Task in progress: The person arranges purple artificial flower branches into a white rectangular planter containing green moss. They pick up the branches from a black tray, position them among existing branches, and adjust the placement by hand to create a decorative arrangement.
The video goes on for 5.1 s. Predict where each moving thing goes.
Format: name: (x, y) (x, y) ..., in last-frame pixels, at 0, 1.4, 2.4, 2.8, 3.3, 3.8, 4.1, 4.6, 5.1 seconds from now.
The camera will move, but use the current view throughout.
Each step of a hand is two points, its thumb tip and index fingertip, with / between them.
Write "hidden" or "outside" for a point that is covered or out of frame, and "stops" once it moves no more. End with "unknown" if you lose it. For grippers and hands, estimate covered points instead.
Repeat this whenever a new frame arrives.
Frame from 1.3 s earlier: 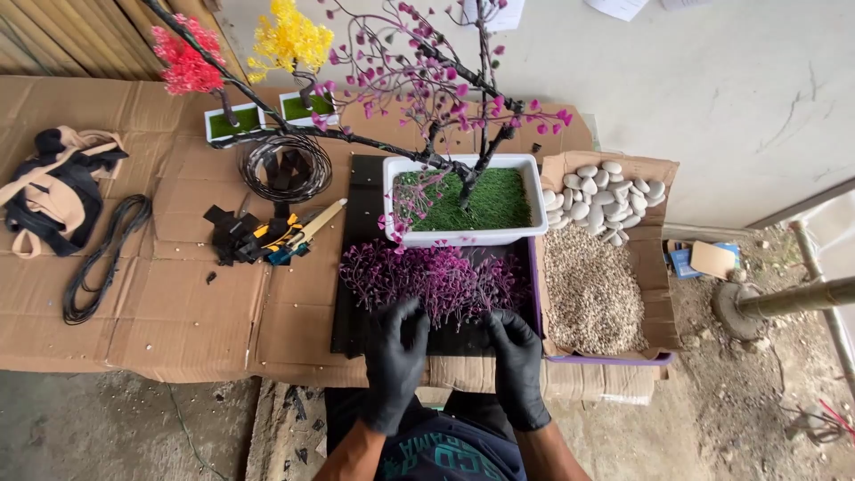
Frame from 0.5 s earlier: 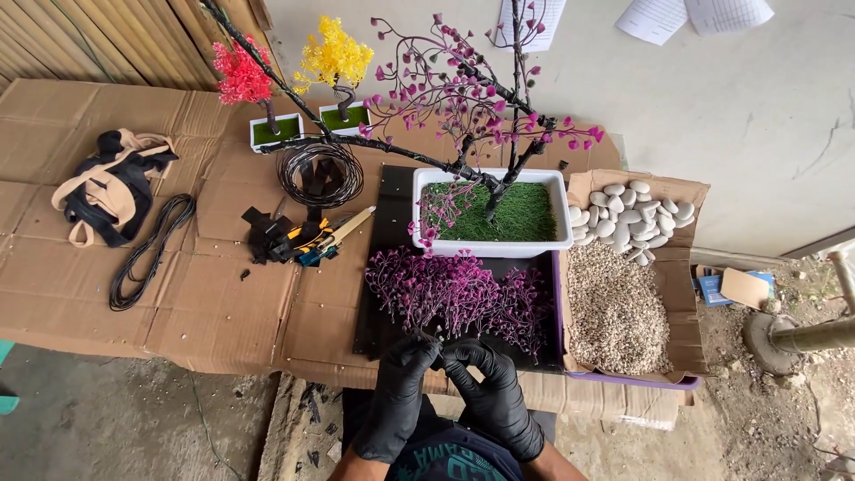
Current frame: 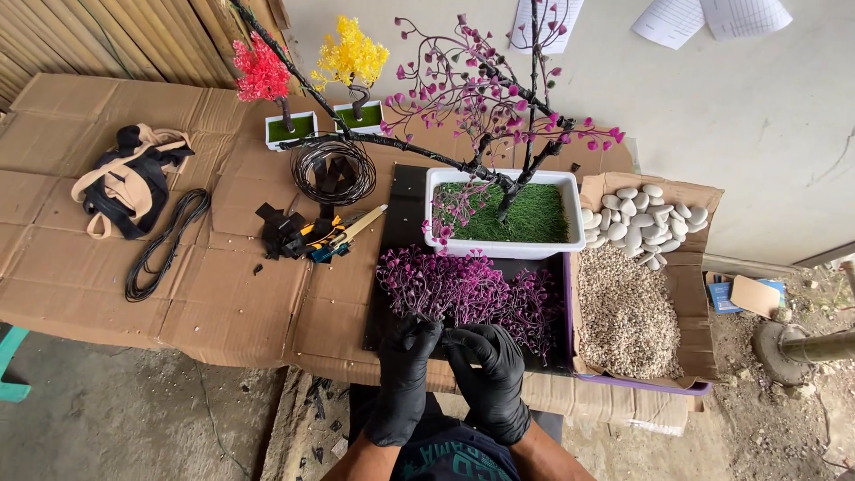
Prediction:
purple artificial flower sprig: (425, 294) (356, 228) (419, 158) stops
left hand: (436, 328)/(431, 321) (398, 254)/(405, 254) (432, 154)/(450, 150) (429, 168)/(445, 163) (426, 175)/(434, 158) (443, 181)/(447, 160) (464, 173)/(471, 157) (460, 186)/(458, 156) (452, 190)/(448, 155)
right hand: (448, 339)/(451, 335) (480, 286)/(485, 276) (499, 183)/(506, 165) (501, 184)/(508, 171) (502, 185)/(507, 172) (502, 182)/(507, 169) stops

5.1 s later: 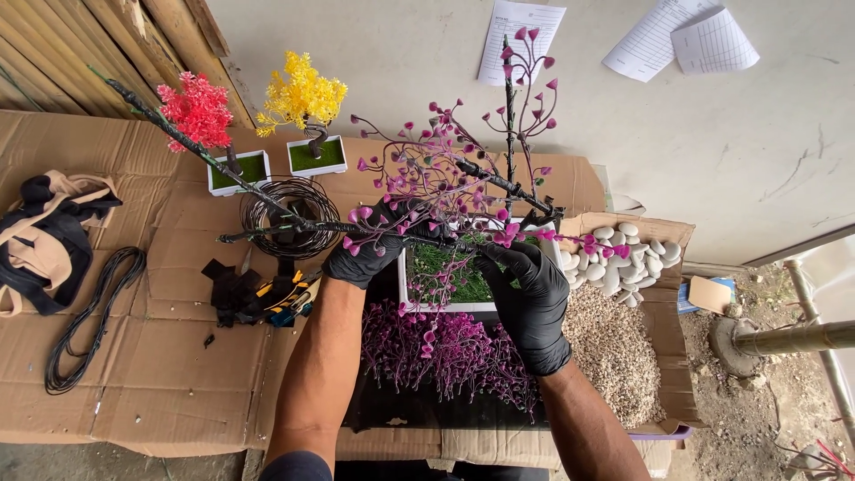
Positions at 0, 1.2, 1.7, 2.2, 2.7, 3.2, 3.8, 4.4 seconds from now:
left hand: (426, 245)/(419, 209) (404, 220)/(415, 199) (408, 223)/(413, 195) (427, 226)/(429, 201) (438, 229)/(438, 210) (433, 226)/(436, 210) (400, 235)/(414, 227) (380, 359)/(387, 345)
right hand: (482, 259)/(486, 248) (480, 254)/(485, 245) (479, 254)/(486, 245) (479, 254)/(485, 246) (479, 250)/(487, 242) (481, 250)/(487, 242) (489, 273)/(500, 254) (493, 406)/(494, 389)

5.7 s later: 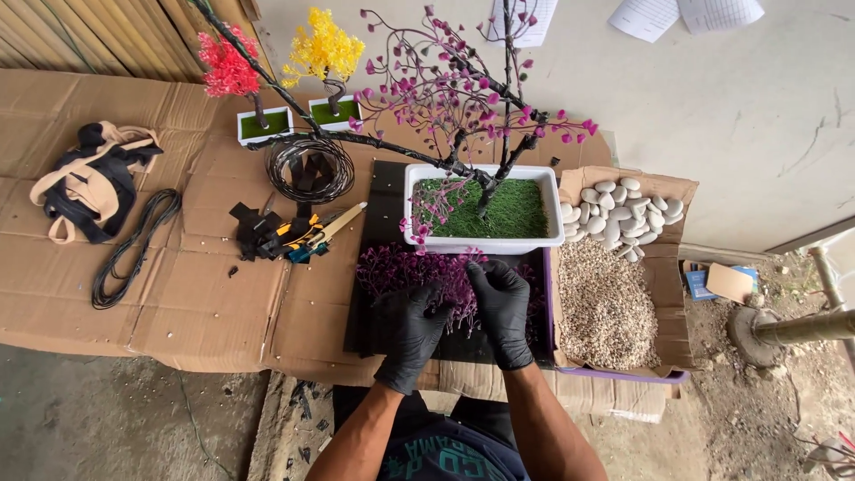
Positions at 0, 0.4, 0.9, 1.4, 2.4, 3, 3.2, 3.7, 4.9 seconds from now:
purple artificial flower sprig: (478, 262) (504, 258) (501, 267) (497, 287) (499, 322) (517, 318) (516, 308) (520, 264) (540, 150)
left hand: (454, 301)/(442, 288) (458, 300)/(446, 281) (457, 300)/(450, 288) (458, 331)/(459, 324) (455, 338)/(463, 334) (481, 336)/(482, 327) (477, 333)/(478, 326) (494, 292)/(488, 277) (492, 214)/(485, 209)
right hand: (463, 260)/(470, 262) (498, 258)/(500, 264) (494, 261)/(495, 267) (485, 293)/(487, 290) (461, 339)/(465, 331) (482, 331)/(484, 327) (481, 331)/(485, 327) (506, 282)/(505, 281) (510, 173)/(512, 181)

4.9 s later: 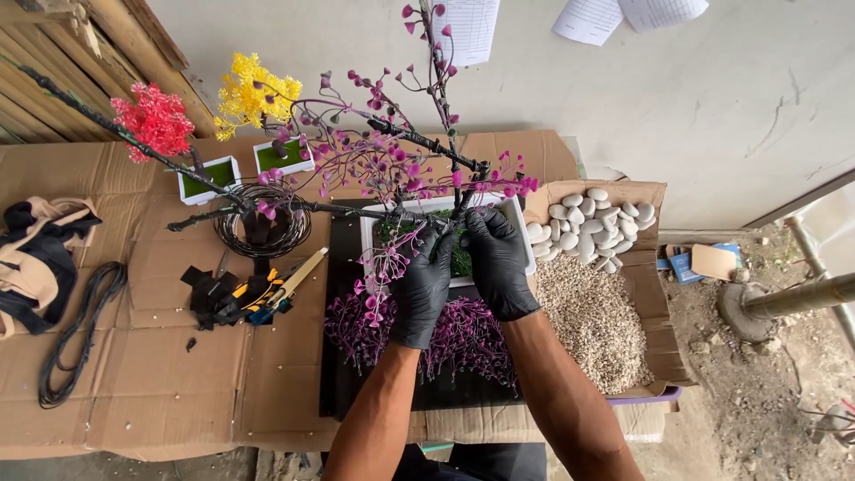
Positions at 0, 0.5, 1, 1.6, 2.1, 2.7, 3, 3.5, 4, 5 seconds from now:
purple artificial flower sprig: (497, 180) (494, 177) (495, 174) (488, 173) (486, 184) (497, 185) (501, 185) (500, 196) (500, 199) (503, 209)

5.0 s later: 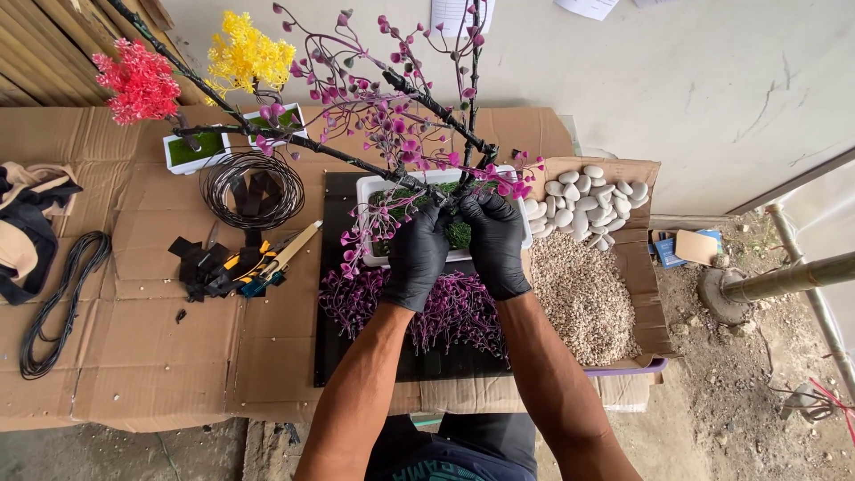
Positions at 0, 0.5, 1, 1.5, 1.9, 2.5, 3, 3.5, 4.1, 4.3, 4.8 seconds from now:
purple artificial flower sprig: hidden hidden hidden hidden hidden hidden hidden hidden (428, 291) (385, 295) (447, 300)
left hand: (448, 221)/(443, 209) (448, 223)/(445, 208) (449, 223)/(444, 208) (448, 225)/(444, 209) (451, 224)/(446, 210) (454, 221)/(448, 210) (452, 220)/(448, 209) (435, 275)/(439, 250) (415, 302)/(415, 300) (384, 317)/(381, 310) (438, 341)/(437, 325)
right hand: (461, 196)/(468, 200) (453, 198)/(463, 199) (456, 195)/(463, 193) (450, 202)/(460, 198) (463, 245)/(472, 236) (449, 328)/(452, 313) (478, 312)/(479, 312) (492, 315)/(492, 307) (483, 333)/(479, 321) (466, 382)/(460, 375) (468, 359)/(468, 345)

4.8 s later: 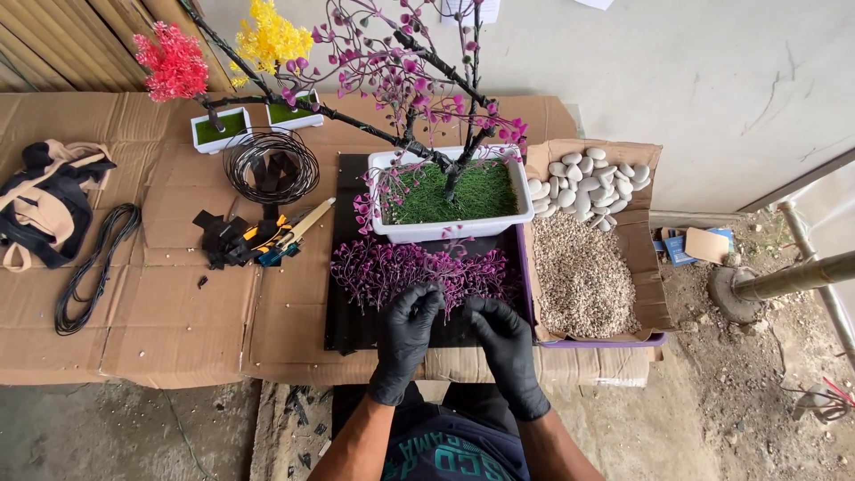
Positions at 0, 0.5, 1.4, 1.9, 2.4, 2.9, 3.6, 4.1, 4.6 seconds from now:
purple artificial flower sprig: (450, 261) (493, 254) (501, 246) (479, 256) (487, 243) (503, 168) (493, 158) stops
left hand: (440, 299)/(440, 284) (452, 289)/(456, 281) (452, 270)/(453, 264) (452, 255)/(454, 251) (462, 235)/(466, 231) (446, 190)/(437, 185) (457, 183)/(451, 176) (455, 183)/(449, 178) (455, 189)/(452, 184)
right hand: (469, 317)/(469, 304) (473, 257)/(480, 263) (451, 275)/(465, 256) (453, 266)/(463, 247) (469, 230)/(480, 217) (472, 171)/(476, 171) (458, 154)/(459, 156) (465, 159)/(464, 161) (466, 159)/(457, 164)

